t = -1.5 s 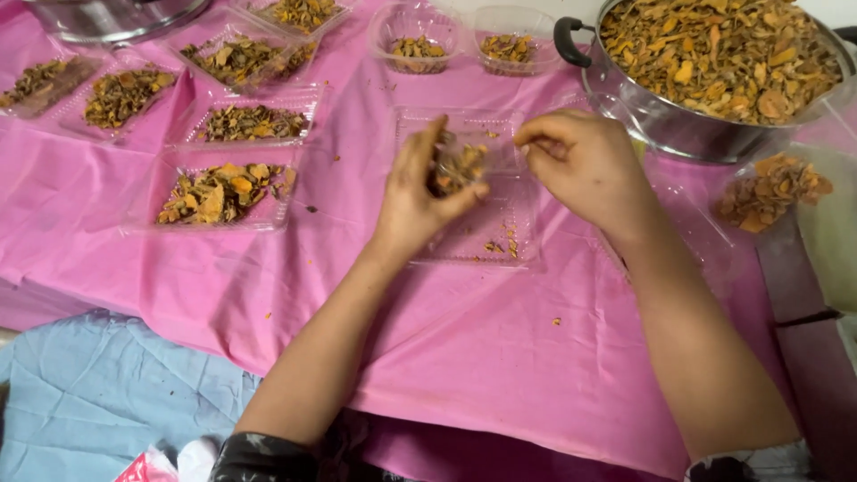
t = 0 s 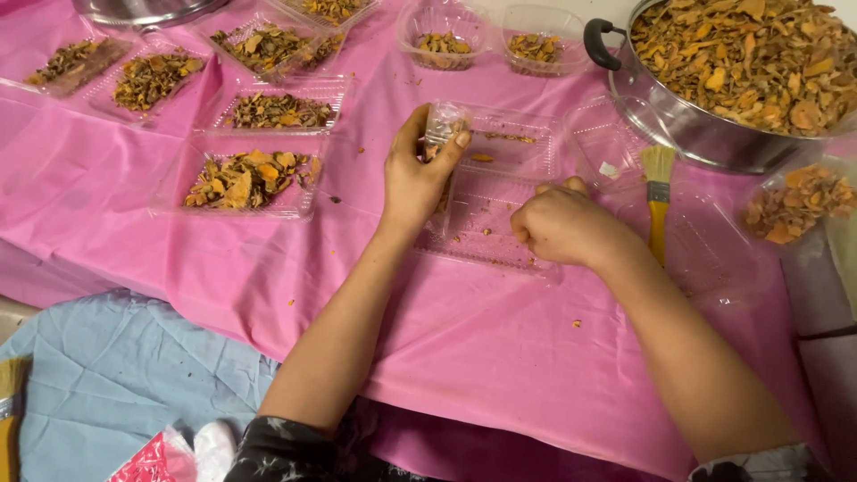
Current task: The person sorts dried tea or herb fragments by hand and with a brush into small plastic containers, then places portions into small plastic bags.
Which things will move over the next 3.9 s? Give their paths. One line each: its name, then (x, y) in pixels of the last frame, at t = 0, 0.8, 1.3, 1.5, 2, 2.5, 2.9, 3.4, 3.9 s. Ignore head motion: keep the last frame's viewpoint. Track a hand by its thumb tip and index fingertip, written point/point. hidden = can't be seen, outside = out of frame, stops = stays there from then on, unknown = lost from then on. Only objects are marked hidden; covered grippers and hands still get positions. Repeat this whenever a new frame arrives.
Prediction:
small clear plastic bag of herb fragments: (441, 158) (492, 163) (449, 139) (451, 139) (509, 180) (462, 149) (464, 151) (509, 172) (492, 169)
left hand: (469, 136)/(429, 107) (517, 194)/(481, 116) (476, 149)/(430, 100) (480, 151)/(433, 99) (527, 217)/(503, 132) (490, 169)/(445, 102) (493, 172)/(451, 106) (529, 211)/(495, 121) (514, 199)/(478, 119)
right hand: (530, 241)/(526, 241) (544, 166)/(538, 155) (528, 236)/(528, 234) (523, 223)/(525, 221) (534, 155)/(528, 139) (495, 253)/(484, 220) (500, 242)/(499, 240) (533, 160)/(528, 140) (482, 229)/(479, 182)

